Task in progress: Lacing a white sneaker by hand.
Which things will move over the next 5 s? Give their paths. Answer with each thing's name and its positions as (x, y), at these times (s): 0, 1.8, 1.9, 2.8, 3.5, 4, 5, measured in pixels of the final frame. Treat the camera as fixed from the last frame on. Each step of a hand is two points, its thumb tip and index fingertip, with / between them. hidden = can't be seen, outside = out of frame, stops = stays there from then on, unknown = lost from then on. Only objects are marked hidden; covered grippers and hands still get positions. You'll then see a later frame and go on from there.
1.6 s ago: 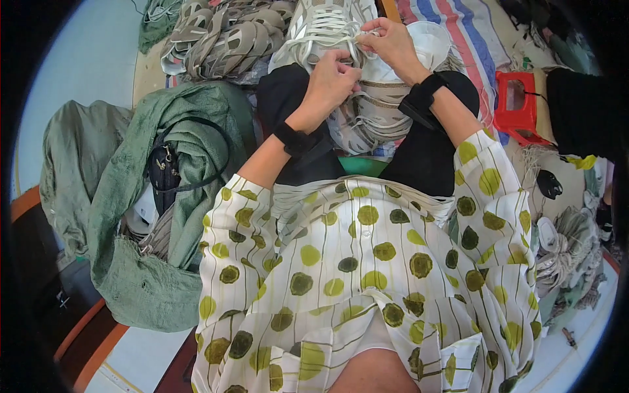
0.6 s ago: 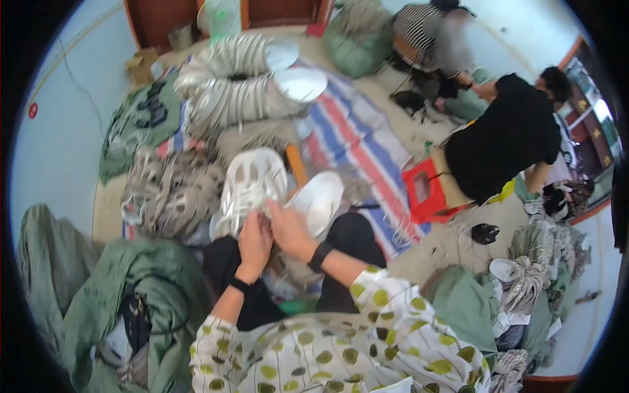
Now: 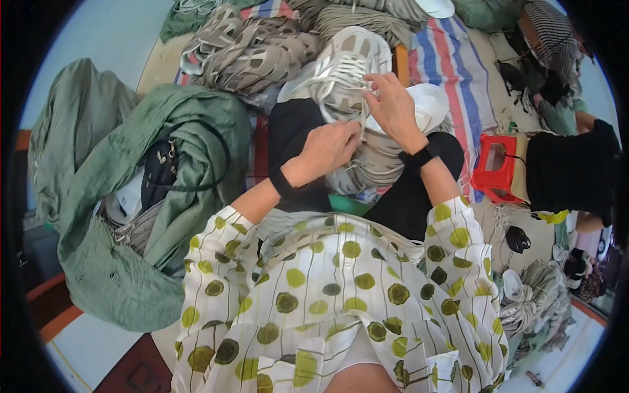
white and taupe sneaker upper: (349, 71) (351, 75) (354, 76) (353, 86) (351, 82) (351, 81) (346, 79)
stack of unlaced sneaker uppers: (307, 90) (307, 90) (307, 90) (307, 90) (307, 90) (307, 90) (313, 123)
left hand: (352, 145)/(350, 141) (326, 100)/(326, 79) (326, 99)/(327, 78) (336, 81)/(337, 69) (333, 78)/(339, 65) (328, 84)/(331, 70) (330, 107)/(314, 99)
right hand: (367, 93)/(369, 82) (335, 94)/(331, 95) (334, 92)/(330, 94) (323, 193)/(327, 191) (312, 204)/(315, 204) (370, 157)/(366, 151) (393, 148)/(389, 140)

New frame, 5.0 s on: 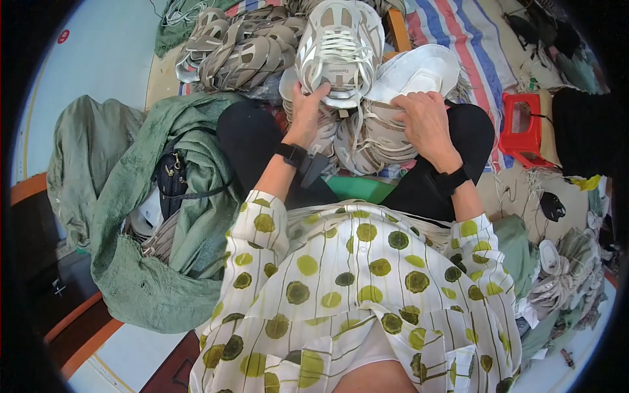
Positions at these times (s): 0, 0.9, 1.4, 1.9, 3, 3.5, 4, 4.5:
white and taupe sneaker upper: (339, 51) (371, 53) (382, 69) (421, 69) (428, 60) (430, 68) (411, 74) (411, 74)
white and taupe sneaker upper: hidden hidden hidden (323, 42) (340, 32) (347, 36) (342, 24) (348, 37)
flat white shoelace: (339, 46) hidden hidden (392, 105) hidden hidden hidden hidden
stack of laced sneaker uppers: (383, 133) (377, 136) (377, 132) (393, 131) (400, 120) (395, 128) (391, 124) (391, 124)
stack of unlaced sneaker uppers: (314, 103) (298, 96) (303, 97) (317, 112) (334, 77) (341, 75) (341, 65) (349, 81)
left hand: (328, 83)/(311, 78) (366, 91)/(368, 47) (347, 75)/(335, 52) (279, 30)/(287, 32) (330, 51)/(304, 37) (320, 53)/(302, 61) (329, 49)/(312, 51) (328, 62)/(315, 56)
right hand: (403, 115)/(397, 107) (399, 123)/(392, 121) (378, 75)/(380, 61) (458, 97)/(461, 85) (425, 92)/(424, 77) (403, 98)/(401, 73) (366, 43)/(378, 43) (384, 54)/(391, 55)

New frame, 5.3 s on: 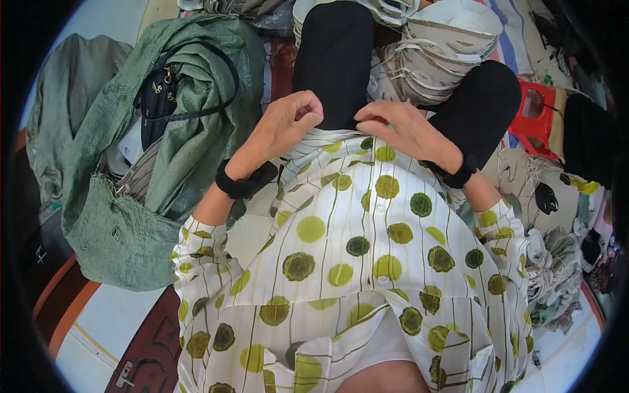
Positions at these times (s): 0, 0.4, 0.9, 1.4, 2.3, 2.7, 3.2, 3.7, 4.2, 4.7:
white and taupe sneaker upper: (388, 8) (388, 8) (388, 8) (388, 8) (388, 8) outside outside stops
flat white shoelace: hidden (349, 131) (353, 117) (440, 27) (375, 35) (387, 53) (386, 55) (386, 58) (384, 61) (387, 56)
left hand: (318, 121)/(315, 121) (334, 126)/(336, 122) (336, 117)/(338, 117) (173, 73)/(175, 60) outside outside outside outside outside outside
right hand: (368, 127)/(366, 122) (369, 119)/(369, 120) (369, 119)/(369, 120) (584, 113)/(584, 101) outside outside outside outside outside outside

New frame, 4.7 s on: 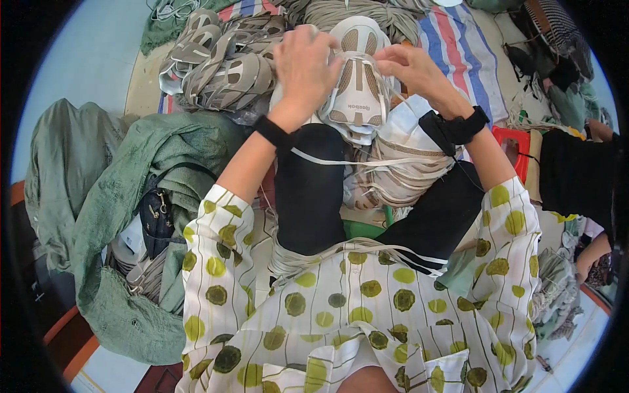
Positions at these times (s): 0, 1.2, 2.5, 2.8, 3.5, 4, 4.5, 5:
flat white shoelace: (354, 163) (413, 76) (511, 95) (542, 190) (499, 211) (485, 216) (478, 226) (446, 229)
left hand: (339, 62)/(330, 43) (245, 64)/(241, 55) unknown
right hand: (380, 63)/(377, 59) (543, 159)/(532, 138) (571, 188)/(579, 168) (582, 205)/(590, 177) (540, 172)/(547, 142) (548, 157)/(553, 136) (557, 156)/(559, 140) (435, 249)/(421, 236)

